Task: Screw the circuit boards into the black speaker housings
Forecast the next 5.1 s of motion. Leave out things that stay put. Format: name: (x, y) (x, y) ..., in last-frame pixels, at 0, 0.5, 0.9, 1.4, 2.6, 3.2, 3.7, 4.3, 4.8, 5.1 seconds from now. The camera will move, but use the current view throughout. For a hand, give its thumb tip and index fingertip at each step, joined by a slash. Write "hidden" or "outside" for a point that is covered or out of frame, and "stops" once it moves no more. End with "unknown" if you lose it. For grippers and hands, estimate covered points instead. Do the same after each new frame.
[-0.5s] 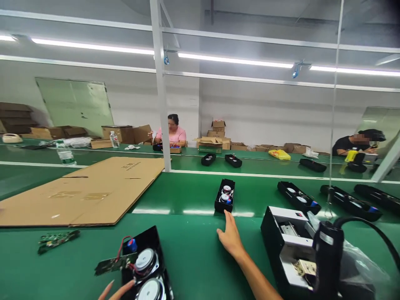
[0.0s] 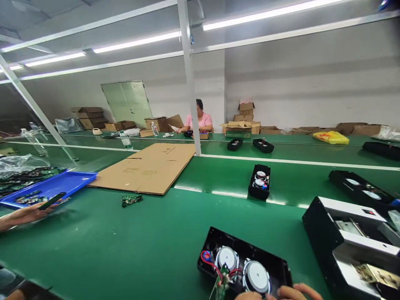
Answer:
black speaker housing: hidden (274, 284) (266, 280) (271, 279) (276, 279) (271, 267) (270, 269) (270, 263) (276, 299) (275, 295)
green circuit board with red wires: hidden (250, 294) (275, 267) (282, 299) (257, 289) hidden hidden hidden outside outside

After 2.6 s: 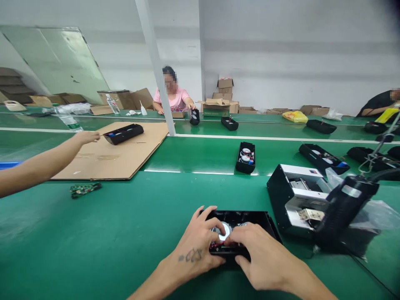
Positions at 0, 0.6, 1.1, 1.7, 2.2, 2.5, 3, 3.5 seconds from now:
black speaker housing: (241, 235) (237, 228) (236, 229) (236, 225) (240, 250) (239, 247) (237, 242) (238, 244)
black electric screwdriver: (342, 212) (342, 212) (342, 212) (342, 212) (342, 212) (358, 222) outside (374, 214)
green circuit board with red wires: (225, 247) hidden hidden hidden (236, 265) (235, 263) (234, 256) (238, 259)
left hand: (219, 260)/(224, 254) (223, 247)/(222, 225) (225, 244)/(216, 230) (224, 243)/(213, 230) (218, 263)/(218, 265) (221, 258)/(218, 261) (214, 254)/(216, 258) (216, 260)/(218, 261)
right hand: (241, 260)/(227, 253) (233, 242)/(232, 235) (229, 243)/(228, 233) (229, 241)/(223, 233) (357, 223)/(380, 211) (321, 217)/(329, 218) (386, 200)/outside (337, 211)/(336, 201)

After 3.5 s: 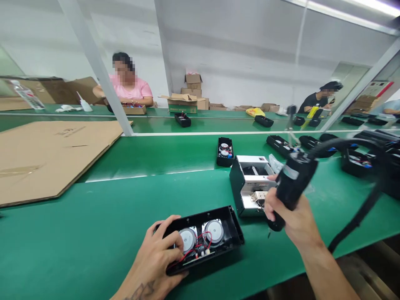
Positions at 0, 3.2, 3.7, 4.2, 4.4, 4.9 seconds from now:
black speaker housing: (200, 240) (187, 259) (182, 262) (177, 266) (177, 264) (173, 259)
black electric screwdriver: (289, 188) hidden (288, 211) (286, 211) (286, 211) (299, 206)
green circuit board with red wires: (199, 256) (178, 280) (181, 281) (183, 282) (184, 280) (181, 277)
left hand: (176, 265)/(176, 266) (176, 291)/(179, 261) unknown

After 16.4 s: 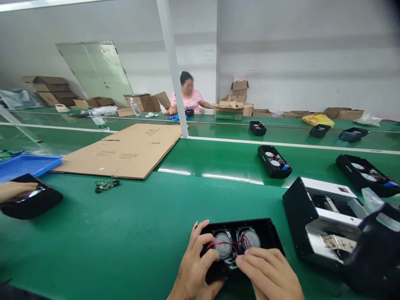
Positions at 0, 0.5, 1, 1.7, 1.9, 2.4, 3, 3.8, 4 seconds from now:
black speaker housing: (241, 247) (238, 244) (239, 229) (236, 226) stops
left hand: (215, 265)/(217, 260) (211, 263)/(221, 258) (221, 252)/(217, 242) (225, 246)/(211, 232) (224, 246)/(212, 233) (224, 247)/(214, 233) (226, 245)/(212, 231) (224, 243)/(219, 218) (224, 244)/(218, 219)

